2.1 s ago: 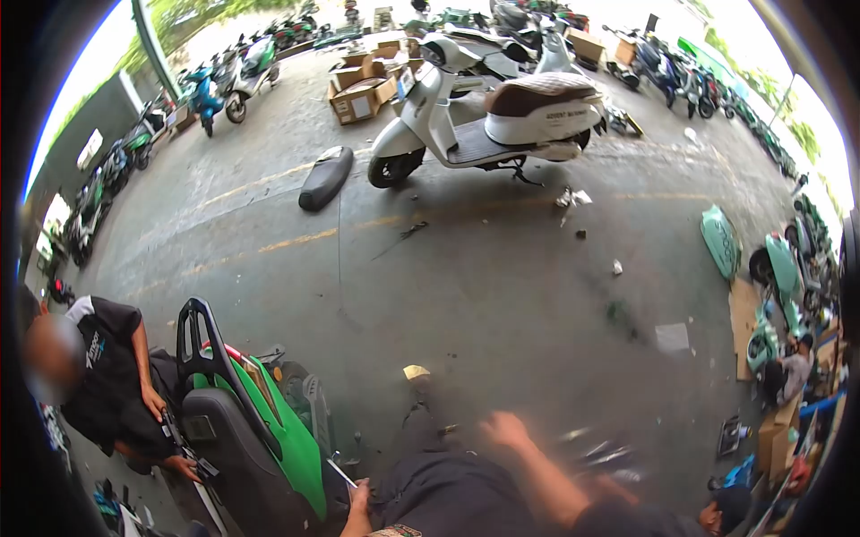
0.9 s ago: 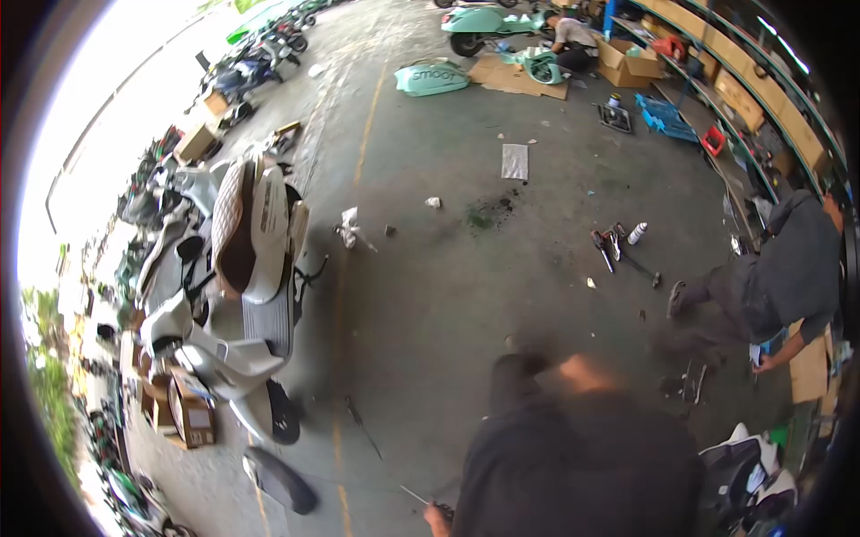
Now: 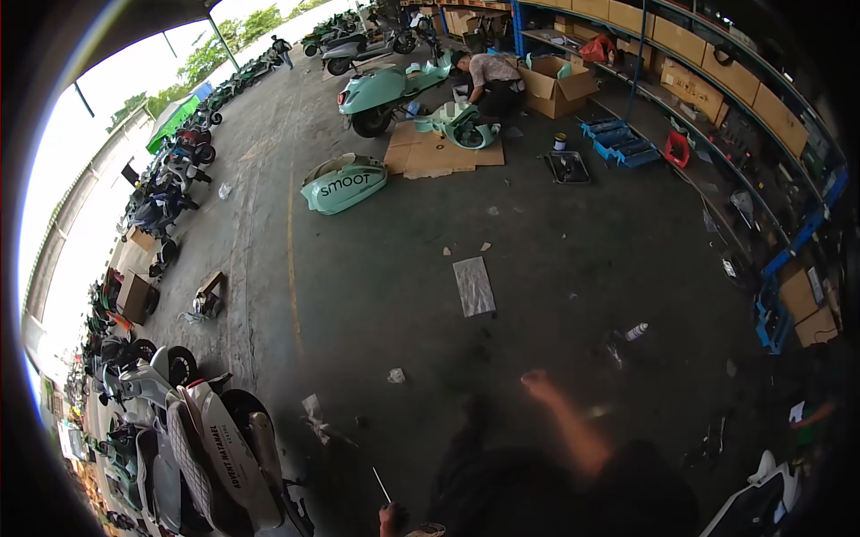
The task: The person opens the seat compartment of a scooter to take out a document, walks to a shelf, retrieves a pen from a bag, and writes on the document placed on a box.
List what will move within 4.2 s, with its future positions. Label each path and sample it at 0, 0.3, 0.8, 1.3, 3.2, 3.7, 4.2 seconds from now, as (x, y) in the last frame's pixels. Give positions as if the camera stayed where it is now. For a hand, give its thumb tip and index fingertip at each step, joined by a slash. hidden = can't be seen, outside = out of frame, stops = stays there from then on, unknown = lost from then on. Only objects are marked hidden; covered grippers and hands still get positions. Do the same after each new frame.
screwdriver: (383, 489) (396, 383) (455, 214) (562, 129) hidden hidden hidden
left hand: (396, 498)/(401, 501) (399, 391)/(402, 396) (460, 224)/(456, 227) (551, 129)/(549, 135) unknown
right hand: (521, 378)/(523, 381) (571, 415)/(569, 419) (570, 269)/(570, 274) (556, 134)/(559, 137) unknown

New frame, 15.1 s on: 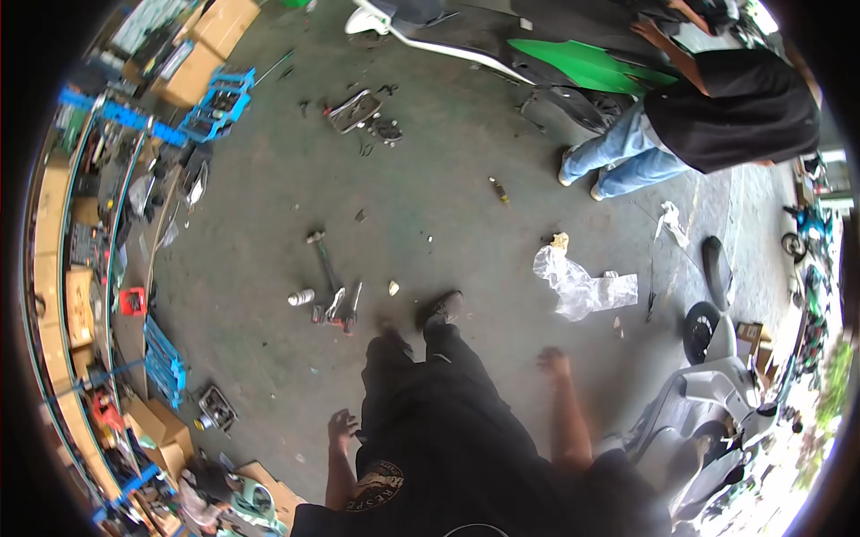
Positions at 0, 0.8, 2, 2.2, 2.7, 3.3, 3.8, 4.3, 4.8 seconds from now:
left hand: (347, 412)/(347, 410) (406, 220)/(403, 221) (517, 229)/(508, 229) (553, 245)/(544, 249) (645, 194)/(637, 192) (668, 225)/(658, 225) (713, 220)/(708, 219) (689, 185)/(679, 183) (702, 222)/(693, 220)
right hand: (546, 350)/(542, 349) (559, 370)/(552, 372) (632, 352)/(625, 354) (678, 343)/(673, 344) (653, 369)/(646, 370) (678, 389)/(673, 390) (652, 345)/(642, 347) (680, 373)/(674, 374) (729, 349)/(726, 350)

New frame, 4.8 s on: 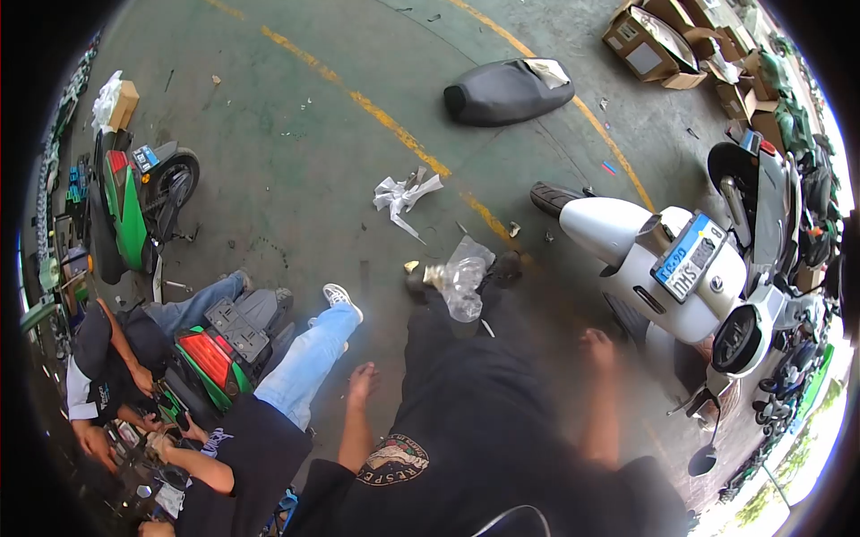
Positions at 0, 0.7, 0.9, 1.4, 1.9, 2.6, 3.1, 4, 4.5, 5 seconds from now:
left hand: (370, 364)/(369, 362) (237, 161)/(237, 164) (276, 63)/(280, 62) (297, 150)/(297, 149) (307, 99)/(307, 101) outside outside outside outside outside
right hand: (588, 332)/(586, 332) (444, 387)/(443, 389) (362, 393)/(361, 393) (411, 327)/(410, 326) (432, 294)/(430, 294) (384, 149)/(382, 150) (510, 84)/(505, 86) outside outside outside

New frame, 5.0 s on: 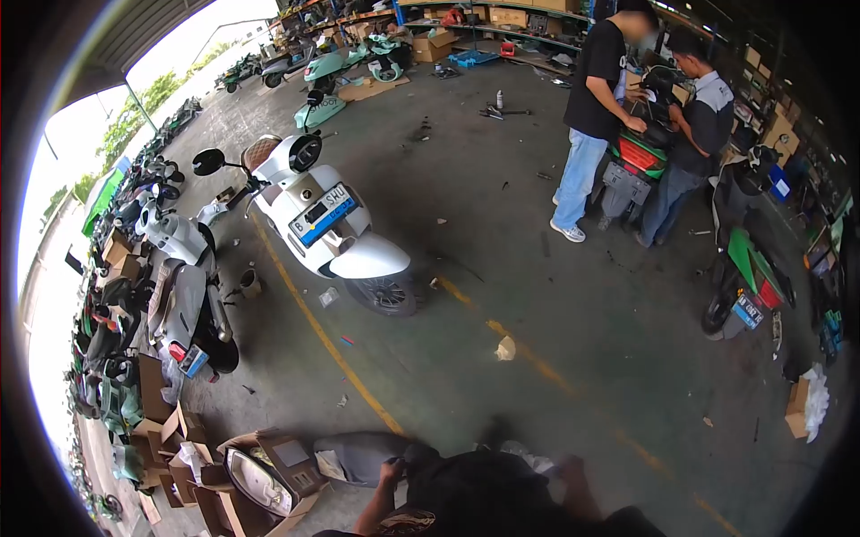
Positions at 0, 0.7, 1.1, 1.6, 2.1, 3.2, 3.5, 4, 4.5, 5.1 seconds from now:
white scooter handlebar: (292, 157) (292, 157) (292, 157) (292, 157) (292, 157) (286, 176) (287, 178) (286, 177) (292, 180) (284, 176)
left hand: (402, 458)/(403, 457) (441, 349)/(436, 364) (406, 213)/(408, 223) (330, 145)/(329, 156) (326, 158)/(332, 158) (340, 140)/(340, 142) stops
right hand: (562, 453)/(558, 454) (548, 358)/(546, 358) (516, 243)/(515, 246) (499, 175)/(499, 179) (415, 121)/(417, 126) (286, 212)/(293, 219) (290, 211)/(295, 220) (296, 219)/(301, 224) (303, 236)/(304, 250) (290, 158)/(299, 159)

